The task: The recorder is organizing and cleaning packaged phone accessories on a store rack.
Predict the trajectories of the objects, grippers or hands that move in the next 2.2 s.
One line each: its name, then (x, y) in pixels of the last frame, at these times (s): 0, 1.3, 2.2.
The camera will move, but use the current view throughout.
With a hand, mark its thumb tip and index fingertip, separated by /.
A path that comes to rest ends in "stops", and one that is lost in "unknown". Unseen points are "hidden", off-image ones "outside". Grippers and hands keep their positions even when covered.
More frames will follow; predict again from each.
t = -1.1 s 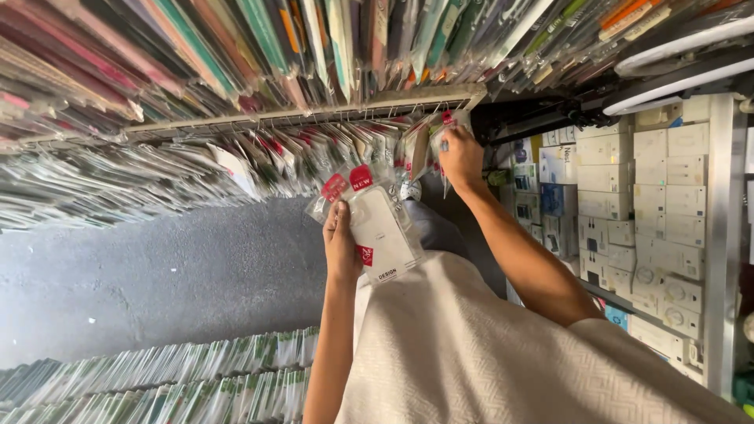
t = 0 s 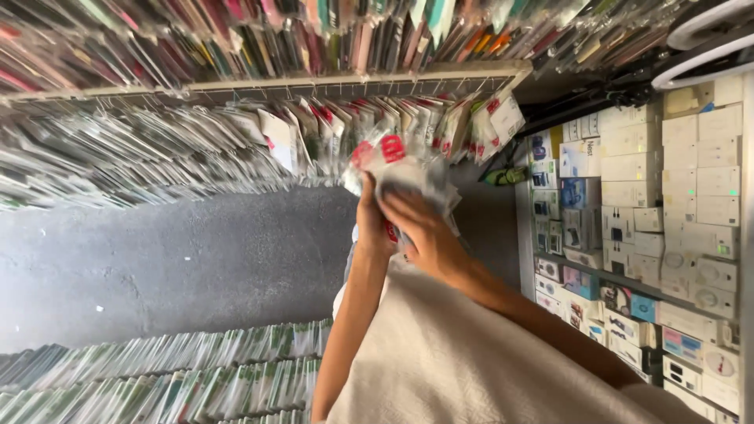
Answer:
bunch of packaged clear phone cases: (398, 188) (417, 218) (418, 227)
grey cleaning cloth: (410, 198) (474, 219) (425, 206)
left hand: (364, 172)/(386, 166) (384, 187)/(389, 180) (390, 199)/(400, 204)
right hand: (410, 228)/(379, 189) (458, 193)/(461, 181) (415, 185)/(426, 144)

